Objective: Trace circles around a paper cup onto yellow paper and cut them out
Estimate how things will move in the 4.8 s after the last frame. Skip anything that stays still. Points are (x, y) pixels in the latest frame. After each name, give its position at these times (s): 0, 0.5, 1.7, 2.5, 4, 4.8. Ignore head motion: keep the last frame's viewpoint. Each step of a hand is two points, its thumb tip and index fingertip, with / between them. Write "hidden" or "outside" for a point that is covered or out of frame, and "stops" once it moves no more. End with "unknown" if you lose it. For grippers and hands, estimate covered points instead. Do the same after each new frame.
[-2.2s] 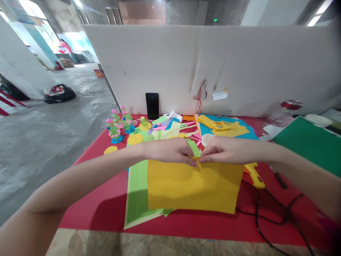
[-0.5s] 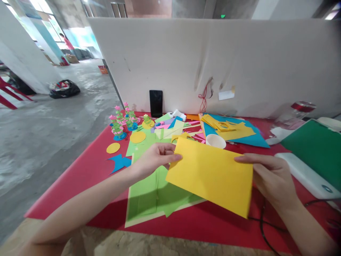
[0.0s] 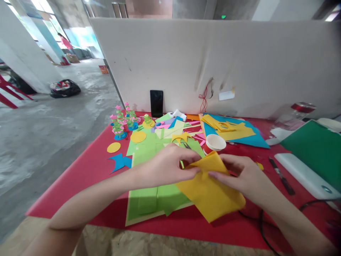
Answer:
large yellow paper sheet: (210, 188) (247, 163) (207, 169) (199, 213) (203, 225) (200, 199)
left hand: (199, 169)/(201, 171) (207, 163)/(210, 156) (184, 143)/(182, 143) (194, 168)/(176, 173) (171, 187)/(167, 195) (169, 183)/(174, 157)
right hand: (208, 174)/(203, 161) (240, 166)/(247, 156) (225, 164)/(224, 152) (187, 178)/(192, 180) (208, 200)/(210, 214) (214, 174)/(213, 182)

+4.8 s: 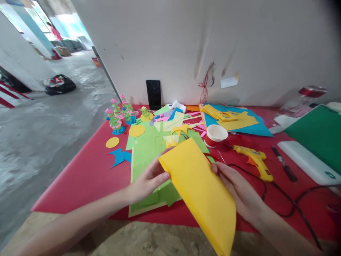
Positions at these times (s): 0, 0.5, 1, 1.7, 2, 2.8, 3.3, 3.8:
large yellow paper sheet: (201, 191) (207, 181) (198, 193) (188, 180) (188, 192) (174, 182) (180, 203) (196, 188)
left hand: (168, 177)/(174, 149) (178, 196)/(189, 175) (176, 218)/(186, 219) (167, 197)/(174, 189) (169, 199)/(159, 199) (177, 127)/(163, 130) (215, 214)/(212, 154) (215, 187)/(213, 146)
right hand: (216, 165)/(215, 173) (212, 168)/(198, 168) (221, 164)/(199, 175) (211, 164)/(204, 157) (207, 168)/(203, 158) (203, 180)/(194, 164) (212, 171)/(201, 146) (216, 176)/(208, 165)

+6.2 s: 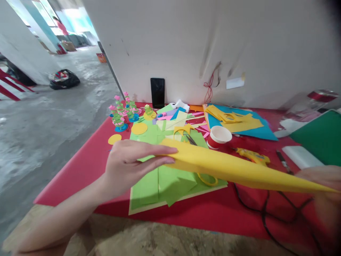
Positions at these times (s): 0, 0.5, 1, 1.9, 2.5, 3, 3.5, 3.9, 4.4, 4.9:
large yellow paper sheet: (229, 169) (243, 189) (205, 210) (184, 207) (190, 190) (221, 180) (210, 166) (221, 158) (218, 165) (218, 167)
left hand: (171, 153)/(177, 144) (247, 200)/(244, 178) (235, 189)/(233, 185) (222, 169)/(220, 175) (218, 152)/(208, 157) (166, 157)/(159, 166) (205, 157)/(184, 161) (181, 152)/(170, 165) (181, 155)/(170, 169) (186, 147)/(175, 163)

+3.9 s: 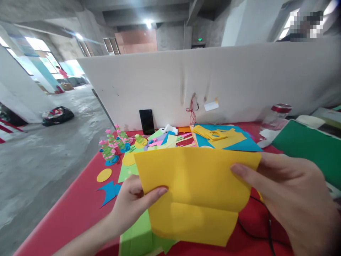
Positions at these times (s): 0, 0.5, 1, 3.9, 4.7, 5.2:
large yellow paper sheet: (196, 191) (194, 198) (201, 197) (195, 251) (204, 250) (210, 245)
left hand: (164, 187)/(156, 203) (163, 191)/(155, 208) (169, 180)/(163, 197) (185, 214)/(193, 222) (174, 208)/(181, 213) (158, 199)/(164, 202)
right hand: (223, 171)/(227, 156) (227, 171)/(221, 174) (231, 159)/(238, 166) (212, 219)/(220, 229) (203, 216)/(222, 222) (211, 216)/(234, 225)

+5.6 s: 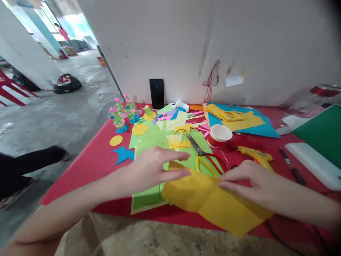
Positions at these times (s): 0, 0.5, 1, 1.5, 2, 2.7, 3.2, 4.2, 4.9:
large yellow paper sheet: (213, 197) (200, 185) (187, 176) (178, 180) (200, 170) (166, 180) (175, 206) (178, 194) (174, 173)
left hand: (184, 166)/(186, 160) (190, 168)/(188, 176) (162, 165)/(165, 171) (163, 170)/(167, 174) (157, 187)/(173, 165) (157, 168)/(160, 171) (192, 182)/(168, 185) (197, 178)/(166, 180) (175, 101)/(149, 112)

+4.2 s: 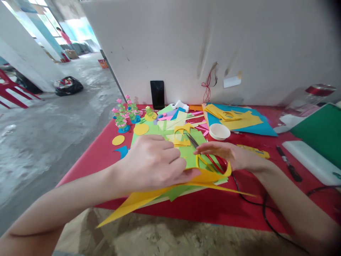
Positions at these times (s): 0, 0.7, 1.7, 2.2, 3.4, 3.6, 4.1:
large yellow paper sheet: (178, 185) (174, 167) (199, 176) (204, 178) (195, 184) (198, 173) (199, 169)
left hand: (195, 170)/(168, 172) (175, 101)/(151, 111) (212, 177)/(220, 160) (213, 177)/(208, 176) (176, 158)/(170, 168) (168, 138)/(171, 139) (186, 150)/(187, 154)
right hand: (234, 165)/(201, 149) (204, 167)/(196, 158) (237, 170)/(245, 147) (232, 159)/(230, 164) (196, 155)/(192, 159) (201, 154)/(198, 157) (209, 153)/(205, 156)

